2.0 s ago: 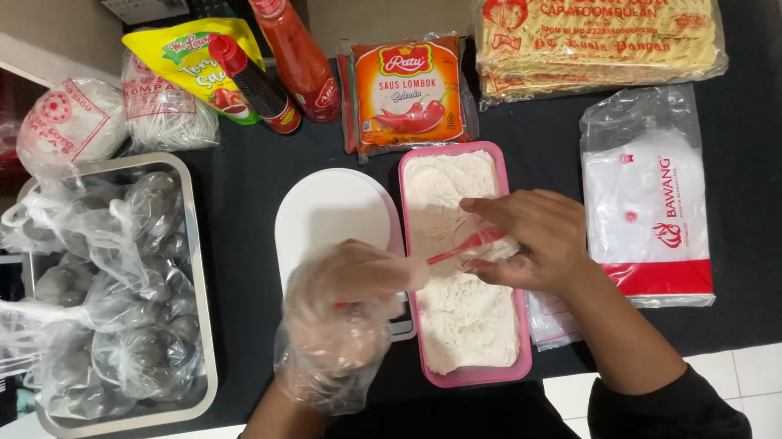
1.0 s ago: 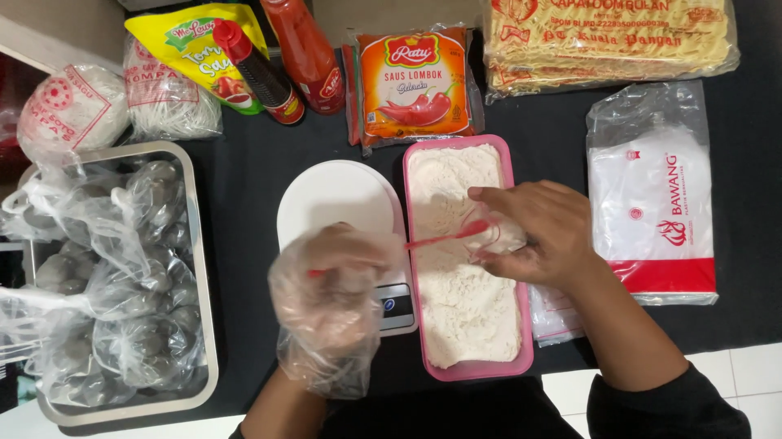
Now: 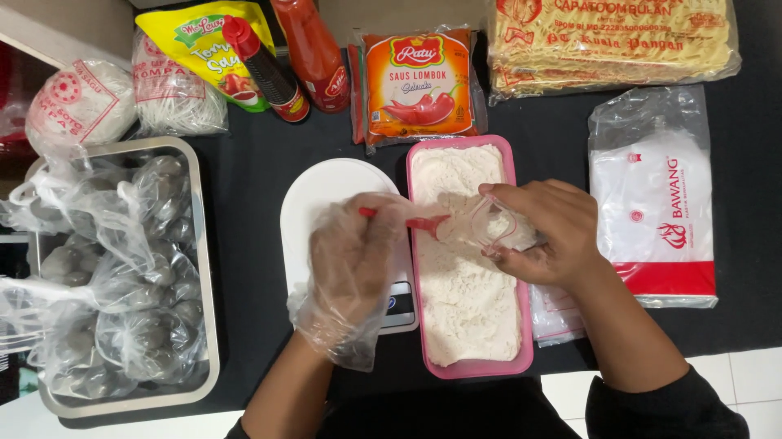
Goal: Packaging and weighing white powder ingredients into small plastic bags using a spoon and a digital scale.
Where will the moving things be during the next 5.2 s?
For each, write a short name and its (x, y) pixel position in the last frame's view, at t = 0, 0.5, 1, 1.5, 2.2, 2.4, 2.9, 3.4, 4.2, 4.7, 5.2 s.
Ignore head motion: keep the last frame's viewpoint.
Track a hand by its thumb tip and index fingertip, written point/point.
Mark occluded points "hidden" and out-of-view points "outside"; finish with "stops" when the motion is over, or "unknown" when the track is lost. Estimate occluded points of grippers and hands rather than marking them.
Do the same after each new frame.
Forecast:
red plastic spoon: (407, 221) (378, 208) (376, 210) (372, 208) (392, 215) (367, 204) (366, 202) (365, 201) (347, 204) (429, 245) (421, 242)
left hand: (392, 195)/(410, 207) (345, 188)/(366, 204) (341, 189)/(367, 204) (336, 186)/(363, 204) (368, 195)/(389, 214) (331, 181)/(351, 199) (325, 178)/(351, 195) (325, 181)/(347, 191) (269, 182)/(304, 201) (381, 304)/(419, 271) (373, 253)/(404, 263)
right hand: (484, 248)/(486, 194) (480, 250)/(483, 197) (483, 247)/(483, 195) (483, 245)/(485, 194) (481, 243)/(483, 192) (480, 243)/(485, 191) (479, 243)/(484, 189) (478, 243)/(485, 188) (466, 242)/(473, 190) stops

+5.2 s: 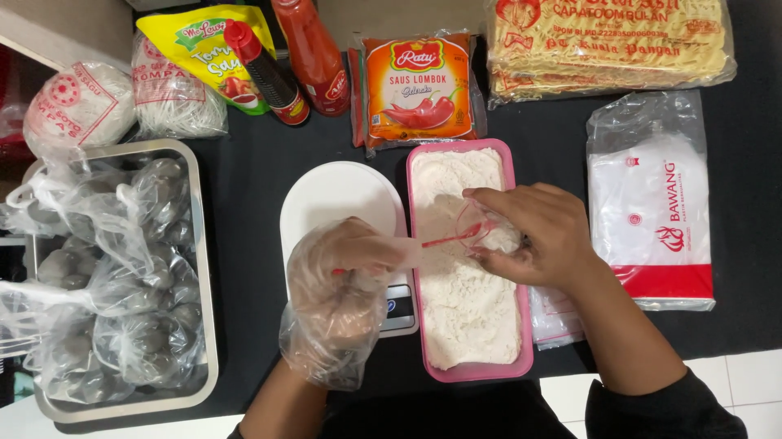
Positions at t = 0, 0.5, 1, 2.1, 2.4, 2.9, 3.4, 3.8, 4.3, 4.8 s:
red plastic spoon: (423, 245) (384, 225) (392, 214) (363, 207) (350, 210) (442, 252) (432, 246) (424, 245) (419, 234) (410, 233)
left hand: (374, 257)/(405, 266) (343, 218)/(368, 228) (373, 197)/(391, 213) (314, 182)/(332, 201) (276, 193)/(311, 215) (404, 295)/(426, 282) (387, 268)/(411, 265) (380, 256)/(403, 268) (356, 246)/(371, 257) (396, 211)/(411, 221)

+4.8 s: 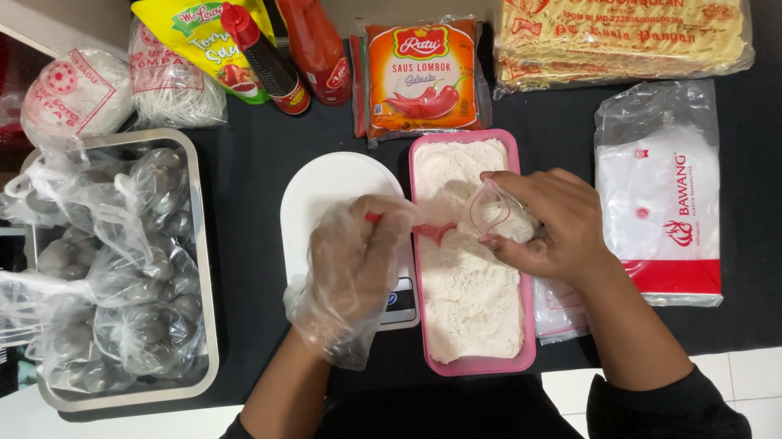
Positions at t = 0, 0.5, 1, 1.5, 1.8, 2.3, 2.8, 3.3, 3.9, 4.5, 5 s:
red plastic spoon: (414, 227) (376, 207) (356, 205) (436, 246) (423, 247) (430, 240) (376, 213) (401, 219) (390, 210) stops
small clear zip bag of white powder: (503, 215) (505, 216) (501, 218) (492, 236) (495, 235) (492, 233) (500, 219) stops
left hand: (399, 203)/(415, 214) (338, 178)/(361, 195) (296, 171)/(317, 194) (369, 251)/(400, 234) (378, 277)/(406, 262) (370, 262)/(394, 253) (318, 177)/(346, 202) (384, 191)/(405, 209) (353, 183)/(379, 200) (348, 184)/(373, 198) (349, 182)/(372, 198)
right hand: (479, 232)/(487, 180) (479, 233)/(488, 180) (477, 236)/(484, 187) (464, 259)/(468, 203) (468, 258)/(472, 202) (466, 257)/(470, 201) (479, 239)/(483, 185) stops

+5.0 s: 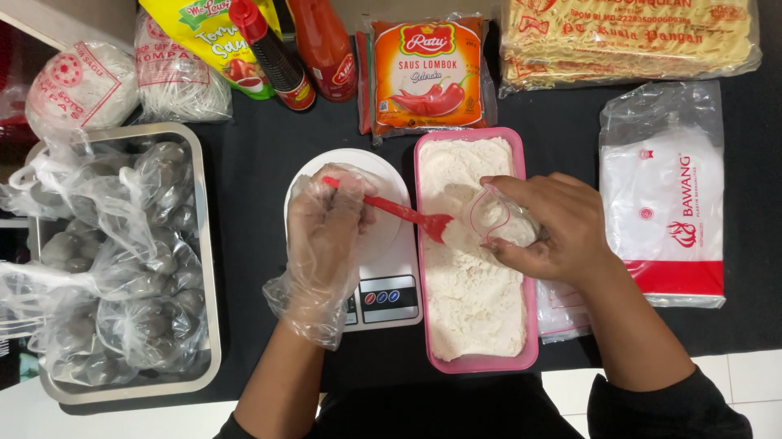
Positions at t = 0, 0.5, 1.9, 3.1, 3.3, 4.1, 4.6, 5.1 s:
red plastic spoon: (391, 207) (364, 204) (402, 207) (389, 203) (389, 203) (399, 205) (382, 198) (356, 197)
left hand: (354, 178)/(378, 195) (309, 171)/(332, 189) (357, 185)/(379, 195) (356, 181)/(372, 199) (354, 179)/(372, 199) (368, 177)/(388, 197) (340, 175)/(362, 192) (285, 176)/(323, 193)

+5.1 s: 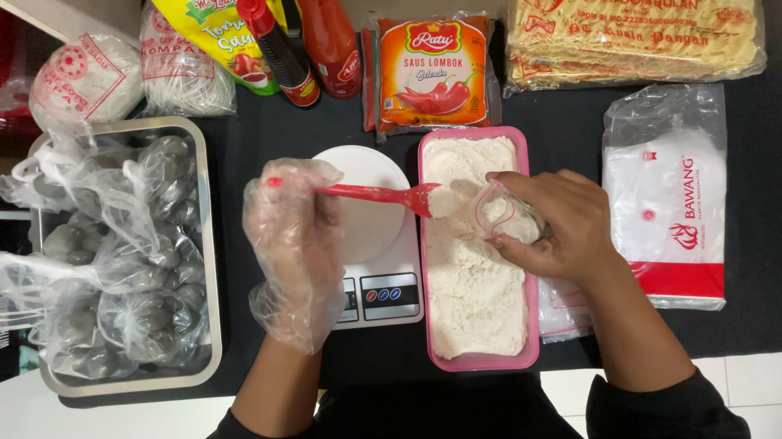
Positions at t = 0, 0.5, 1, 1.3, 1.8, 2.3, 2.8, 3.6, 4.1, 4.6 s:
red plastic spoon: (362, 193) (450, 248) (441, 258) (447, 249) (445, 239) (388, 204) (400, 210) (385, 202) (369, 202) (426, 249)
small clear zip bag of white powder: (507, 215) (506, 218) (509, 217) (509, 221) (507, 225) (526, 209) (521, 213) (513, 218) stops
left hand: (292, 171)/(329, 189) (408, 279)/(425, 264) (436, 306)/(444, 276) (420, 290)/(443, 269) (411, 262)/(437, 254) (328, 187)/(364, 217) (368, 177)/(392, 195) (347, 172)/(362, 185) (278, 174)/(332, 193) (405, 294)/(420, 265)
right hand: (487, 231)/(494, 181) (485, 236)/(494, 184) (491, 232)/(501, 184) (485, 238)/(499, 186) (482, 243)/(493, 190) (505, 230)/(516, 175) (498, 236)/(511, 179) (491, 238)/(500, 184) (482, 237)/(490, 184) (487, 234)/(496, 183)

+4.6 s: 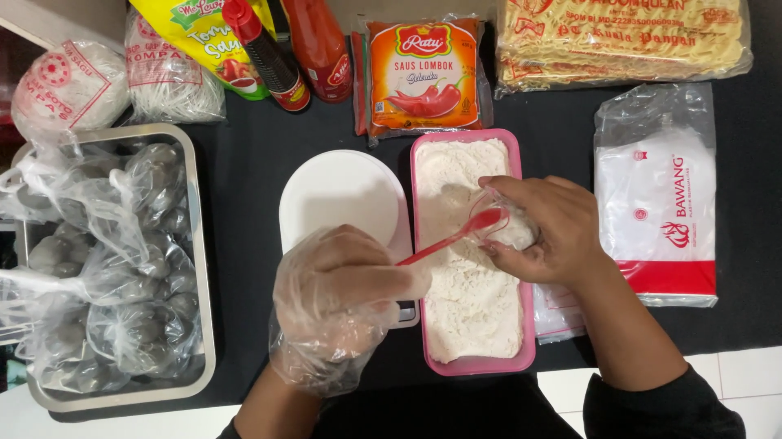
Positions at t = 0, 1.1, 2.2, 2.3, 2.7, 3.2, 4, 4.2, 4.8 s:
red plastic spoon: (419, 256) (434, 251) (385, 193) (397, 188) (402, 189) (386, 189) (378, 194) (370, 193) (435, 234)
small clear zip bag of white powder: (503, 221) (502, 235) (517, 220) (525, 215) (524, 209) (516, 209) (514, 210) (513, 212) (500, 224)
left hand: (399, 303)/(413, 272) (380, 297)/(429, 264) (339, 179)/(357, 193) (361, 178)/(380, 194) (386, 178)/(397, 197) (344, 171)/(368, 183) (336, 170)/(356, 181) (317, 165)/(340, 182) (394, 236)/(416, 245)
right hand: (480, 237)/(489, 186) (478, 255)/(483, 202) (498, 243)/(498, 186) (510, 241)/(512, 185) (505, 230)/(526, 164) (502, 224)/(509, 173) (502, 225)/(506, 175) (497, 226)/(504, 174) (481, 239)/(484, 187)

